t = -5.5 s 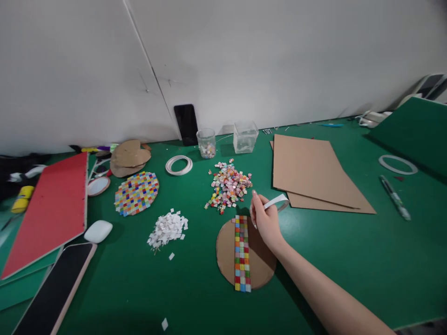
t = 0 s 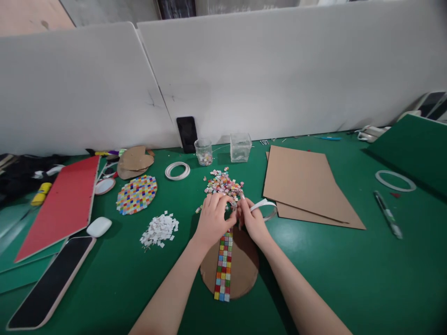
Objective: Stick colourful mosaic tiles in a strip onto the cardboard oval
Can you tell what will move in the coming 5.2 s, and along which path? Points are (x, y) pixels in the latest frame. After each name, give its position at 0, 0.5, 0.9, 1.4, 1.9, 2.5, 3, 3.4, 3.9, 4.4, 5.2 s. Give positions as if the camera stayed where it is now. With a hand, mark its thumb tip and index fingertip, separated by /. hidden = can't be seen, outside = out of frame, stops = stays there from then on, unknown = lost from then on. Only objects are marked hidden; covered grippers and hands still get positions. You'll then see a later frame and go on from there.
white double-sided tape roll: (263, 210) (255, 212) (250, 215) (254, 214) (254, 219) (249, 218) (257, 219) (259, 218) (255, 213) (248, 210) (232, 213)
small red mosaic tile: hidden hidden (206, 198) (218, 200) (226, 210) hidden hidden hidden hidden (227, 210) (207, 208)
left hand: (231, 210)/(232, 203) (238, 218)/(229, 218) (206, 200)/(211, 219) (215, 199)/(222, 225) (231, 210)/(232, 221) (235, 212)/(230, 225) (236, 218)/(238, 224) (236, 214)/(233, 234) (234, 210)/(234, 230) (229, 209)/(228, 221) (207, 208)/(211, 214)
right hand: (241, 198)/(240, 211) (238, 202)/(236, 217) (226, 219)/(229, 214) (230, 211)/(227, 213) (229, 214)/(223, 213) (227, 217)/(237, 229) (227, 222)/(236, 231) (234, 214)/(238, 233) (240, 204)/(239, 225) (233, 206)/(232, 211) (234, 214)/(224, 218)

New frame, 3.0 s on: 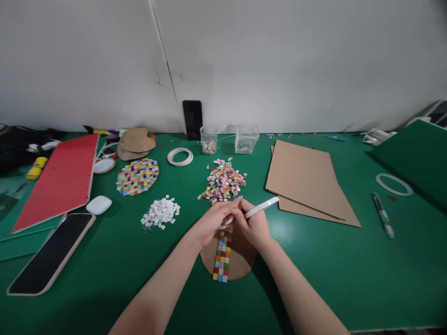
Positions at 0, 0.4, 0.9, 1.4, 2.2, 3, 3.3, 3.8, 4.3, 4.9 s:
white double-sided tape roll: (260, 208) (263, 207) (259, 202) (253, 199) (237, 201) (233, 204) (230, 209) (227, 208) (227, 213) (227, 213)
small red mosaic tile: hidden hidden hidden (232, 197) (211, 194) (207, 192) (211, 196) (212, 197) hidden hidden
left hand: (240, 206)/(241, 212) (240, 202)/(235, 221) (239, 197)/(237, 217) (234, 196)/(231, 208) (211, 194)/(214, 201) (207, 192)/(212, 194) (211, 196)/(215, 196) (211, 196)/(216, 199) (214, 197)/(224, 205) (217, 202)/(224, 206)
right hand: (230, 210)/(237, 218) (238, 202)/(240, 220) (244, 192)/(241, 212) (238, 194)/(235, 200) (238, 202)/(227, 205) (238, 202)/(231, 216) (235, 210)/(231, 224) (233, 208)/(231, 223) (233, 214)/(232, 228) (232, 215)/(232, 229)

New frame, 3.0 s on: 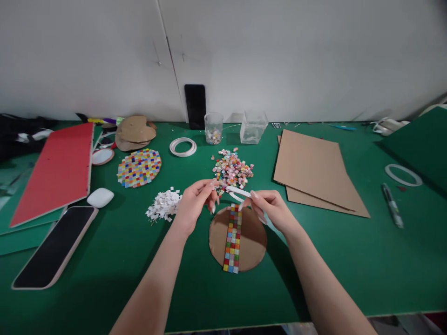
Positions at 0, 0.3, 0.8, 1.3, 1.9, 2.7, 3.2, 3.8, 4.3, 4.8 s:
white double-sided tape roll: (243, 195) (240, 201) (238, 200) (238, 205) (237, 205) (238, 207) (237, 207) (231, 204) (239, 204) (249, 206)
left hand: (215, 183)/(220, 186) (221, 187)/(223, 188) (221, 188)/(225, 190) (223, 189)/(233, 197) (227, 194)/(233, 197) (226, 196)/(231, 198) (226, 194)/(228, 184) (217, 183)/(208, 173) (199, 176)/(194, 175) (251, 214)/(231, 175)
right hand: (250, 193)/(241, 208) (247, 201)/(241, 216) (244, 200)/(241, 214) (245, 206)/(243, 220) (244, 206)/(242, 221) (242, 209)/(242, 223) (238, 209)/(238, 223) (229, 208)/(231, 225) (241, 204)/(239, 221) (241, 206)/(244, 230)

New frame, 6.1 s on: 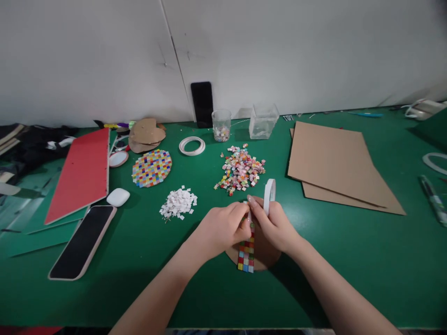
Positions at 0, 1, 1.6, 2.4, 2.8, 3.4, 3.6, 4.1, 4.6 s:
white double-sided tape roll: (269, 198) (269, 203) (270, 205) (268, 204) (263, 203) (253, 208) (256, 207) (259, 204) (261, 203)
small red mosaic tile: (249, 205) (243, 208) (244, 209) (243, 209) (240, 208) (246, 212) (245, 207) (242, 206) (236, 204)
left hand: (244, 219)/(248, 225) (242, 212)/(241, 224) (243, 212)/(240, 224) (241, 212)/(239, 224) (239, 214)/(237, 224) (235, 215)/(231, 225) (230, 210)/(226, 220) (201, 195)/(202, 201) (183, 194)/(188, 196)
right hand: (247, 200)/(254, 219) (244, 205)/(248, 221) (245, 206)/(248, 221) (244, 207)/(246, 221) (241, 207)/(246, 223) (245, 202)/(249, 229) (247, 199)/(247, 222) (244, 201)/(243, 219) (247, 196)/(244, 223)

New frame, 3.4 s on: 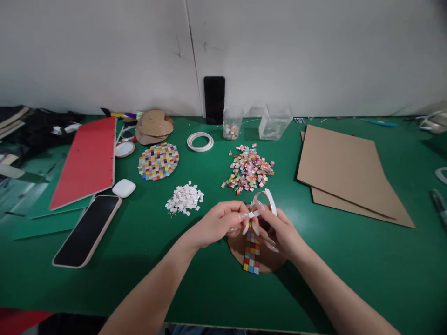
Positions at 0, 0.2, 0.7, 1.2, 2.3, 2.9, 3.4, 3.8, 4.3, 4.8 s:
white double-sided tape roll: (265, 210) (268, 209) (271, 206) (273, 205) (287, 198) (299, 195) stops
small red mosaic tile: (257, 213) (257, 208) (253, 206) (247, 204) (252, 188) (249, 201) (247, 205) (246, 208) (245, 211) (243, 215)
left hand: (246, 216)/(242, 226) (241, 210)/(237, 220) (210, 192)/(210, 199) (190, 190)/(195, 192) (247, 195)/(253, 192) (248, 205)/(250, 199) (246, 207)/(252, 200) (246, 209)/(250, 201) (245, 213)/(251, 199) (237, 201)/(241, 189)
right hand: (257, 203)/(260, 231) (259, 201)/(258, 224) (256, 202)/(254, 220) (260, 197)/(253, 224) (278, 184)/(256, 198) (284, 182)/(269, 195) stops

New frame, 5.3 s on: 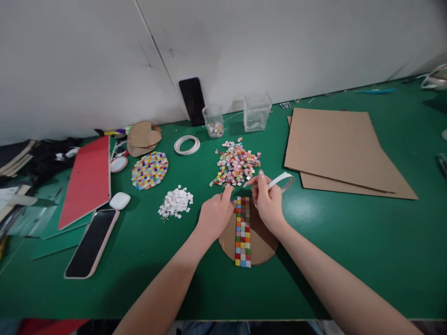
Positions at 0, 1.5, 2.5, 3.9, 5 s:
left hand: (226, 201)/(231, 190) (218, 175)/(217, 178) (205, 170)/(209, 169) (208, 175)/(208, 167) (211, 172)/(212, 173)

